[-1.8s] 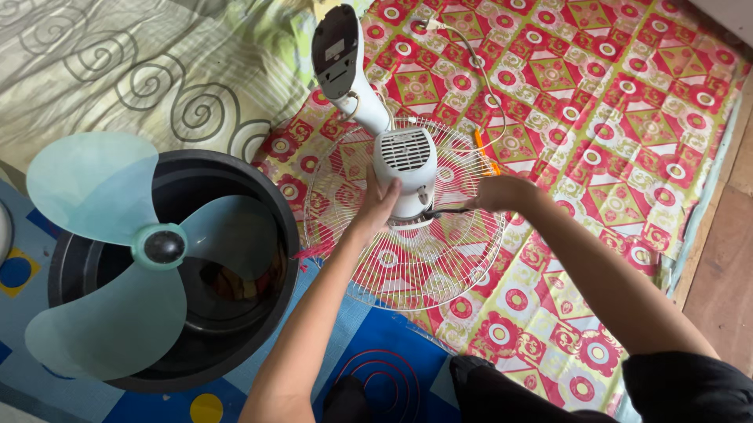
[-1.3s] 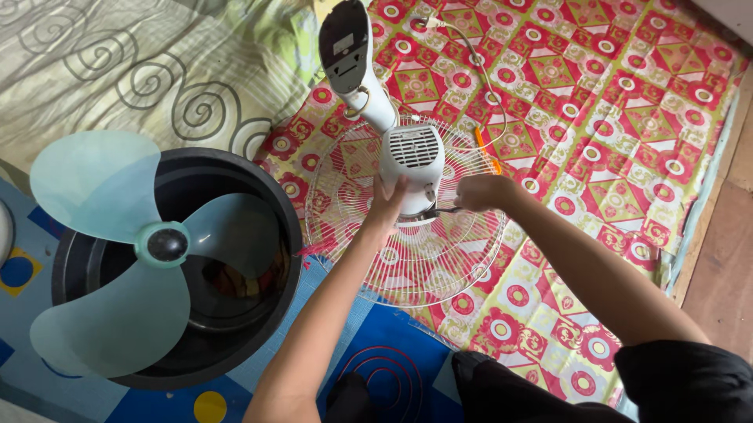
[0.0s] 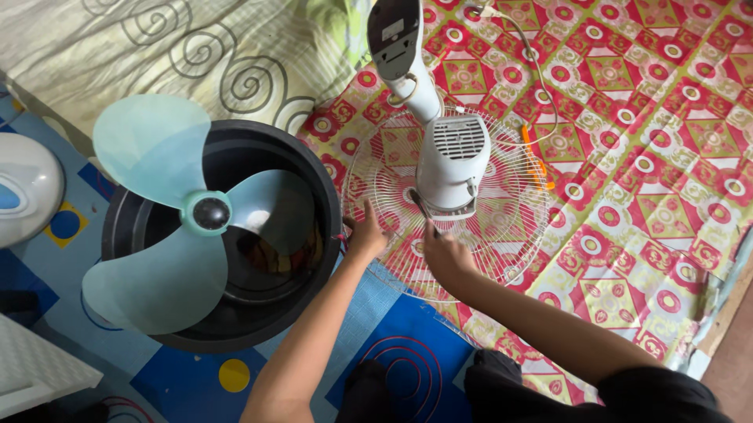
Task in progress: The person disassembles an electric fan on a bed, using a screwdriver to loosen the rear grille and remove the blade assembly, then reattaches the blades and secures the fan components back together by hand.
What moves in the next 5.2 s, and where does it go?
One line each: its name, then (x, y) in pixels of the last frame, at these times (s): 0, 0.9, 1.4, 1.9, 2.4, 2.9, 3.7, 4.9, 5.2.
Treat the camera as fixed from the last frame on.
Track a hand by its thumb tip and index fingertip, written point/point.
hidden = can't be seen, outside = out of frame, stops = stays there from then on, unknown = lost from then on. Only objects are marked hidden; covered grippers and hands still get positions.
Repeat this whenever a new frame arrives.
white fan body with rear grille: (452, 165) (453, 169) (464, 168) (464, 166) (461, 167) (469, 161) (472, 155) stops
black toothbrush: (427, 216) (490, 231) (491, 229) (481, 223) (483, 215) (515, 198) (492, 215) (490, 202) (501, 191)
left hand: (398, 229)/(360, 186) (442, 207)/(421, 153) (465, 194)/(454, 132) (465, 193)/(452, 131) (461, 192)/(450, 131) (481, 167)/(453, 121) (482, 164)/(457, 112) (481, 162)/(454, 109) (469, 143)/(453, 107)
right hand: (438, 248)/(430, 218) (525, 234)/(506, 230) (522, 228)/(503, 224) (516, 222)/(500, 219) (511, 216)/(500, 210) (521, 206)/(518, 201) (499, 226)/(486, 215) (494, 207)/(486, 196) (511, 208)/(508, 194)

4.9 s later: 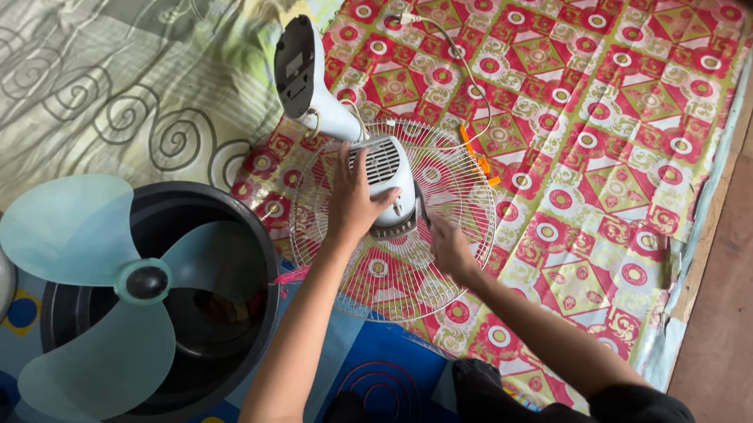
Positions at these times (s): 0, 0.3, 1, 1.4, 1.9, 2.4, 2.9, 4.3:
black toothbrush: (427, 221) (434, 209) (418, 233) (421, 217) (412, 231) (435, 196) (416, 196) (434, 207)
left hand: (400, 191)/(361, 146) (382, 176)/(361, 143) (377, 181)/(352, 142) (365, 173)/(356, 141) (366, 171)/(359, 140) (362, 168)/(359, 138) (366, 173)/(358, 140) (399, 173)/(376, 137)
right hand: (430, 226)/(423, 216) (446, 225)/(442, 211) (424, 253)/(421, 261) (449, 234)/(440, 225) (429, 234)/(432, 237) (448, 211)/(451, 210) (437, 210)/(441, 207) (436, 201)/(452, 191)

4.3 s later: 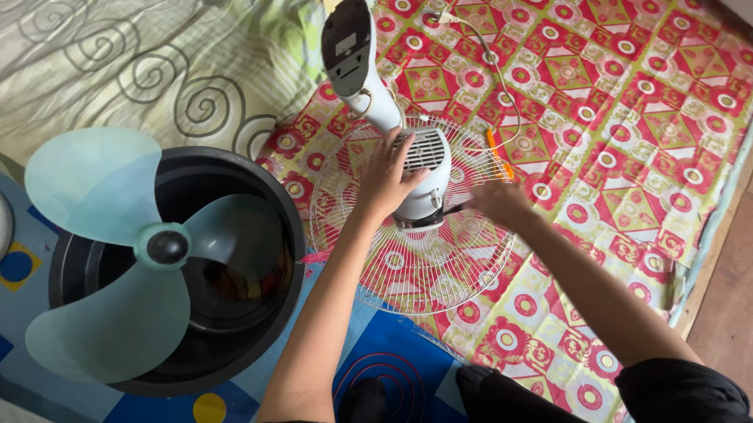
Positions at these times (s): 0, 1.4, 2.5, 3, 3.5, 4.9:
black toothbrush: (454, 209) (516, 197) (461, 219) (474, 213) (467, 212) (405, 213)
left hand: (430, 171)/(412, 133) (420, 170)/(394, 129) (426, 227)/(382, 185) (432, 221)/(383, 192) (438, 222)/(385, 195) (377, 245)/(322, 230)
right hand: (457, 203)/(472, 195) (535, 209)/(517, 194) (480, 246)/(470, 212) (479, 227)/(476, 199) (477, 229)/(474, 203) (432, 229)/(415, 209)

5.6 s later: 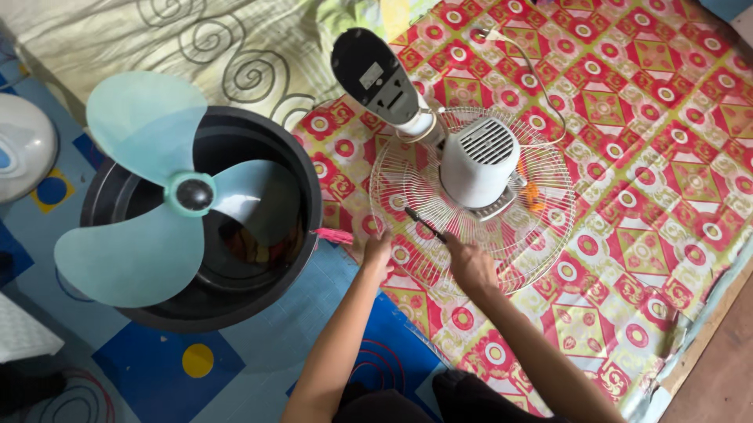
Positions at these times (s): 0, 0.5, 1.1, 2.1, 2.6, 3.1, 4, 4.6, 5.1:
black toothbrush: (433, 230) (441, 238) (411, 242) (438, 191) (437, 192) (437, 195) (428, 213) (434, 190) (417, 201)
left hand: (391, 221)/(386, 226) (396, 219)/(397, 231) (389, 222)/(394, 230) (402, 230)/(371, 218) (426, 247)/(403, 199) (417, 250)/(401, 202) (408, 256)/(401, 211) stops
right hand: (454, 245)/(447, 229) (454, 260)/(442, 239) (444, 257)/(436, 235) (451, 217)/(445, 190) (444, 221)/(443, 193) (440, 225)/(441, 198) (434, 228)/(431, 197) (441, 221)/(436, 193) (429, 230)/(423, 200)

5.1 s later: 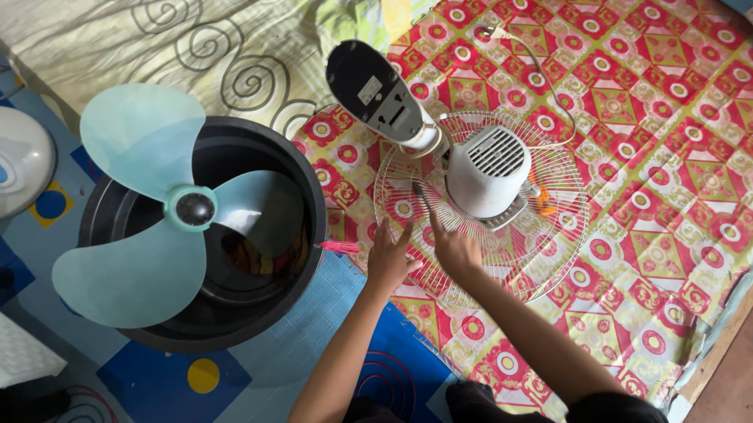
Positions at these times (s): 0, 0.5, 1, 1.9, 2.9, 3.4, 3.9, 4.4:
black toothbrush: (428, 208) (431, 216) (399, 196) (425, 226) (426, 192) (416, 182) (429, 190) (427, 193)
left hand: (424, 262)/(412, 216) (423, 263)/(412, 218) (422, 266)/(412, 220) (433, 231)/(432, 226) (417, 198)/(414, 194) (415, 190)/(406, 185) (422, 199)/(420, 191) (416, 207)/(413, 194)
right hand: (442, 238)/(435, 207) (448, 246)/(433, 214) (411, 219)/(400, 186) (431, 240)/(439, 231) (470, 187)/(515, 146) stops

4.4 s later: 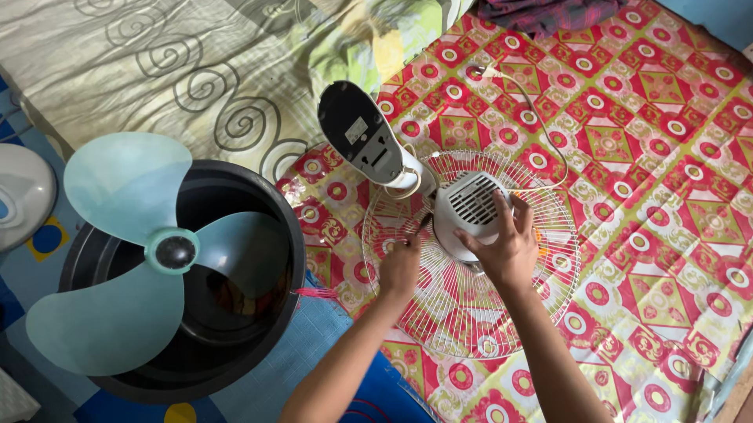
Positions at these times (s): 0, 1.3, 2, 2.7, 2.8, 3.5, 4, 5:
white fan body with rear grille: (469, 215) (469, 217) (470, 218) (469, 213) (469, 213) (479, 212) (465, 216) (439, 224)
black toothbrush: (416, 233) (410, 258) (393, 274) (418, 250) (430, 275) (516, 188) (504, 196) (473, 185)
left hand: (406, 247)/(403, 233) (398, 267)/(404, 256) (380, 282)/(391, 270) (419, 263)/(419, 257) (436, 259)/(431, 254) (505, 240)/(453, 161) (484, 230)/(445, 156) (449, 245)/(422, 165)
right hand: (456, 235)/(497, 194) (458, 236)/(498, 190) (457, 237)/(496, 189) (458, 263)/(457, 246) (439, 271)/(433, 256) (507, 196)/(501, 192) (499, 215)/(491, 207) (465, 197)/(476, 192)

